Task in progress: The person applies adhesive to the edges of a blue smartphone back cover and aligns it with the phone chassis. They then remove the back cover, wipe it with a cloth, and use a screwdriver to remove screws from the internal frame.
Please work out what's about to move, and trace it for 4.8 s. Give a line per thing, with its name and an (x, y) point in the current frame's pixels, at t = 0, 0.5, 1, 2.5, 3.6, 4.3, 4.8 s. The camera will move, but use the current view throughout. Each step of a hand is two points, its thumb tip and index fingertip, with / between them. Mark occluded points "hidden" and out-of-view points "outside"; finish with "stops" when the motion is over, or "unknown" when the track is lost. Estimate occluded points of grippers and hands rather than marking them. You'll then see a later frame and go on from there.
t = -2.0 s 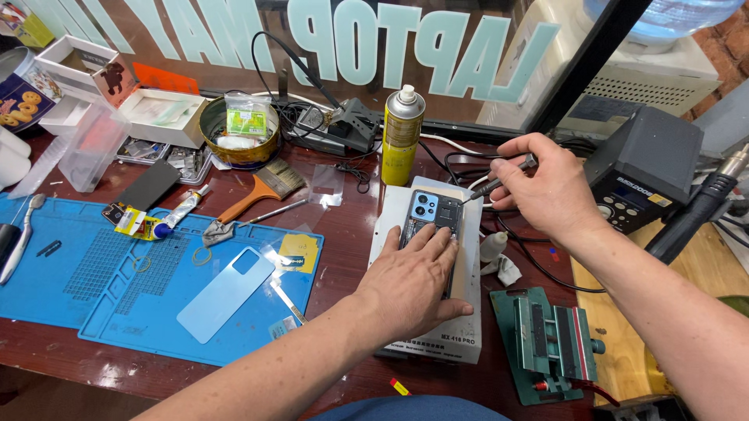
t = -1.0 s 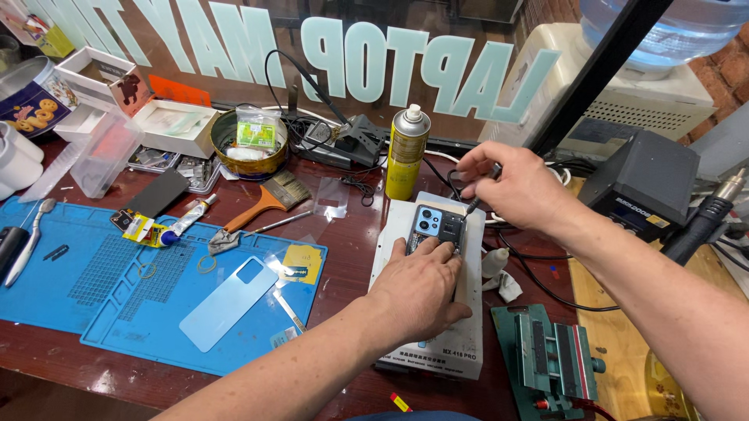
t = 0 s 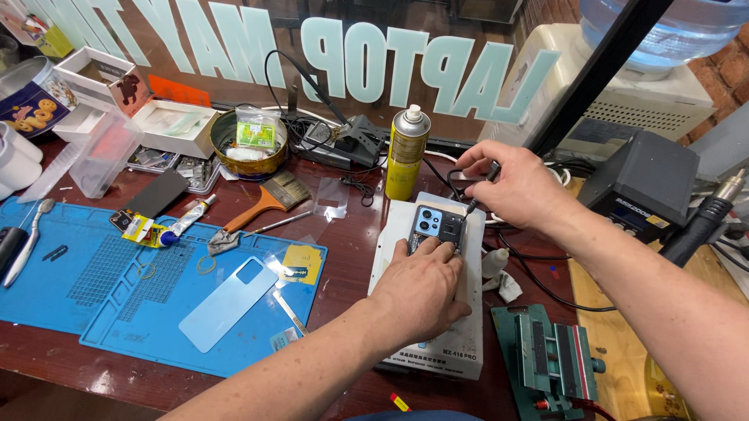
slim metal precision screwdriver: (482, 188) (493, 196) (487, 208) (474, 205) (466, 208) (446, 205) (450, 208)
left hand: (463, 316)/(450, 268) (455, 282)/(444, 273) (448, 301)/(443, 272) (449, 303)/(441, 278) stops
right hand: (470, 190)/(461, 169) (490, 187)/(481, 169) (479, 201)/(470, 187) (462, 204)/(448, 184) (461, 205)/(450, 188) (429, 212)/(424, 198) (438, 191)/(427, 189)

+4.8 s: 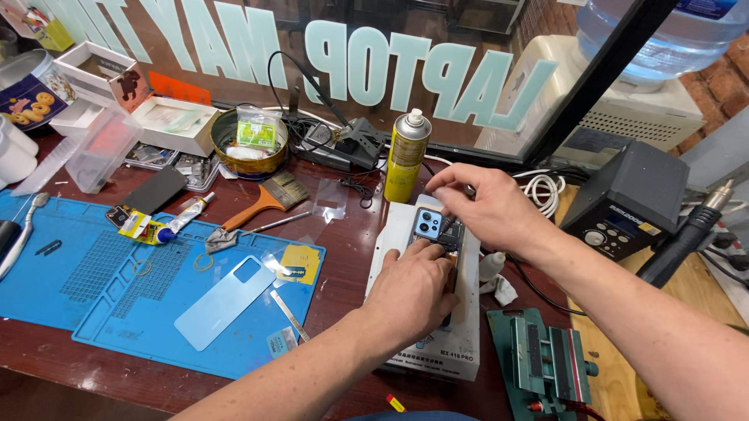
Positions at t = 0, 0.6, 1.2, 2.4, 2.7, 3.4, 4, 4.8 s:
slim metal precision screwdriver: (455, 210) (457, 205) (453, 208) (448, 185) (439, 183) (423, 187) (428, 187) (432, 185)
right hand: (443, 194)/(432, 191) (453, 216)/(442, 202) (452, 214)/(430, 202) (444, 174)/(437, 162) (426, 176)/(433, 165) (420, 169)/(413, 149) (425, 169)/(410, 162) (426, 168)/(411, 159)

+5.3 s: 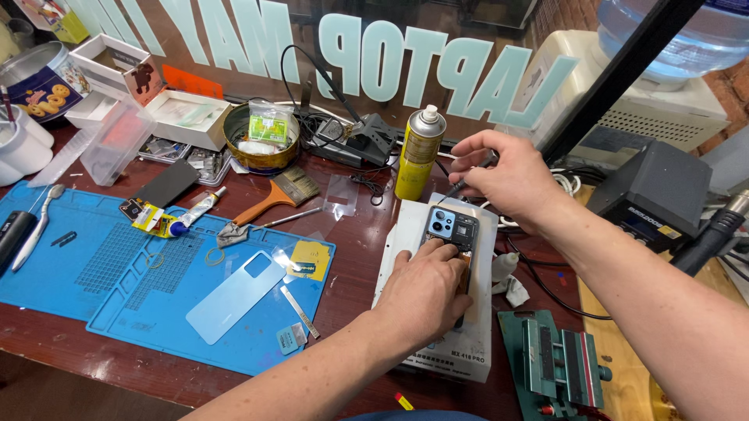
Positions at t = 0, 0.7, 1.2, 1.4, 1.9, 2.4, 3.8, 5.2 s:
slim metal precision screwdriver: (466, 180) (448, 199) (336, 222) (324, 243) (339, 261) (320, 269) (320, 269) (325, 282)
flat metal pry strip: (300, 311) (300, 311) (300, 311) (300, 311) (300, 311) (314, 322) (293, 337) hidden
left hand: (464, 307)/(458, 281) (399, 224)/(398, 224) (174, 271)/(177, 262) (169, 262)/(171, 261) (239, 268)/(238, 265) (311, 301)/(316, 284) (292, 330)/(299, 310) (329, 270)/(309, 267)
right hand: (464, 171)/(454, 154) (458, 186)/(454, 172) (354, 213)/(355, 214) (335, 238)/(333, 246) (338, 277)/(346, 274) (351, 223)/(346, 221) (517, 225)/(506, 225) (514, 237)/(499, 239)

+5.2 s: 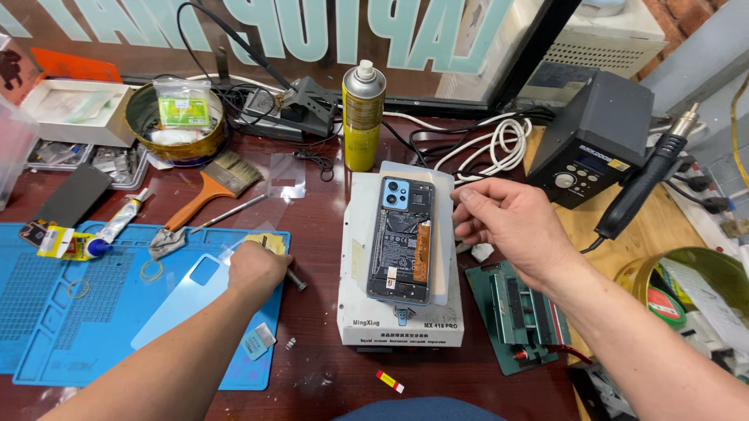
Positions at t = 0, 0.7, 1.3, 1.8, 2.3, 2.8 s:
slim metal precision screwdriver: (288, 274) (402, 216) (474, 158) (473, 159) (464, 158) (456, 155)
flat metal pry strip: hidden (319, 211) (367, 199) (376, 203) hidden hidden
left hand: (288, 261)/(267, 262) (353, 209)/(359, 215) (398, 231)/(363, 197) (408, 240)/(369, 200) stops
right hand: (467, 196)/(453, 200) (417, 224)/(410, 211) (476, 150)/(478, 131) (471, 151)/(472, 132) (462, 152)/(463, 131) (456, 156)/(445, 128)

